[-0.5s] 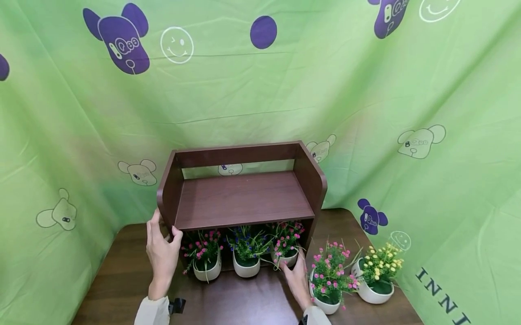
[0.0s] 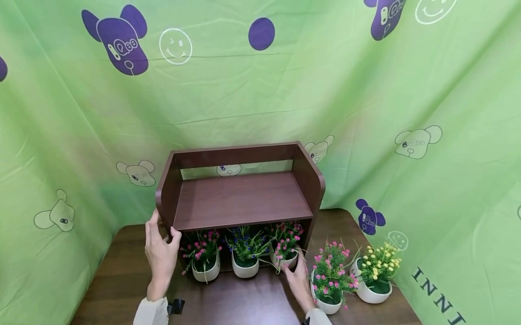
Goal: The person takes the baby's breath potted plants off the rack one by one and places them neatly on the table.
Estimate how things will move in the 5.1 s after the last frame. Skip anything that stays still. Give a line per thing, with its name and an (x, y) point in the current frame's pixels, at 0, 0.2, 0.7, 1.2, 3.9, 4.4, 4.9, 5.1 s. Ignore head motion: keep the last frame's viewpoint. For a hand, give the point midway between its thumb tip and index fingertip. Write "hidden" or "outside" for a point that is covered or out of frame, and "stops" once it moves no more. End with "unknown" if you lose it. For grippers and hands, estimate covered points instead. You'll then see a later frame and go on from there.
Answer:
pink-flowered plant in white pot: (285, 247) (285, 249) (286, 253) (284, 260) (283, 295) stops
right hand: (304, 254) (303, 255) (304, 260) (301, 267) (307, 297) (310, 279) (315, 254) (321, 240)

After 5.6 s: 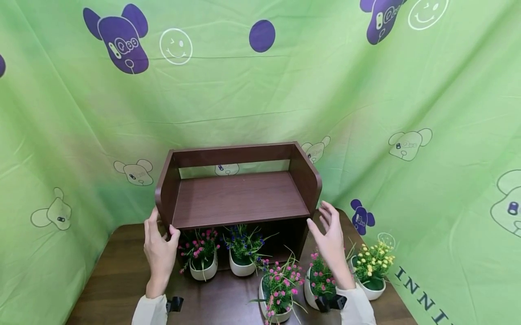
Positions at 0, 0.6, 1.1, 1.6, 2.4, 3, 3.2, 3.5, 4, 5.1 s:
blue-flowered plant in white pot: (243, 252) (243, 252) (243, 252) (243, 252) (243, 252) (243, 252) (243, 252) (243, 252) (243, 252) (238, 264)
left hand: (176, 218) (177, 218) (177, 218) (177, 217) (191, 234) (241, 261) (252, 263) (255, 261) (257, 257) (251, 270)
right hand: (330, 210) (329, 195) (329, 199) stops

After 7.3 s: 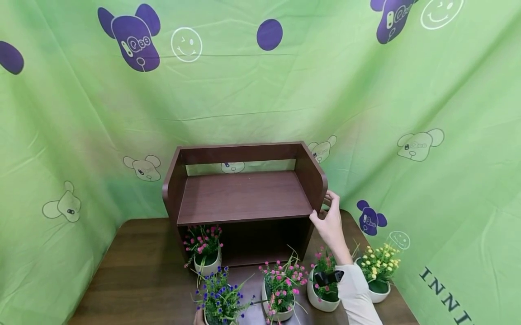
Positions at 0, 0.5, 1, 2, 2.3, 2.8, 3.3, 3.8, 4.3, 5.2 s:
pink-flowered plant in white pot: (205, 251) (205, 251) (205, 251) (205, 251) (205, 251) (205, 250) (205, 250) (205, 250) (205, 251) (195, 266)

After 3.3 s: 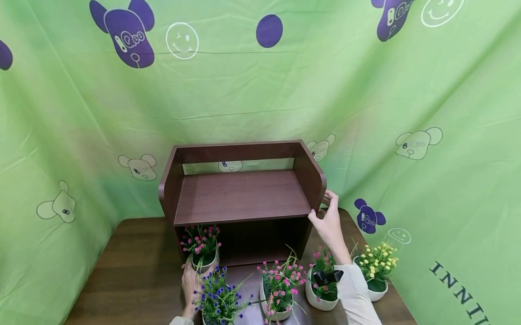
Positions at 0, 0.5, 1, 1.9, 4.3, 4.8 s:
pink-flowered plant in white pot: (203, 250) (203, 250) (202, 251) (193, 267) hidden hidden

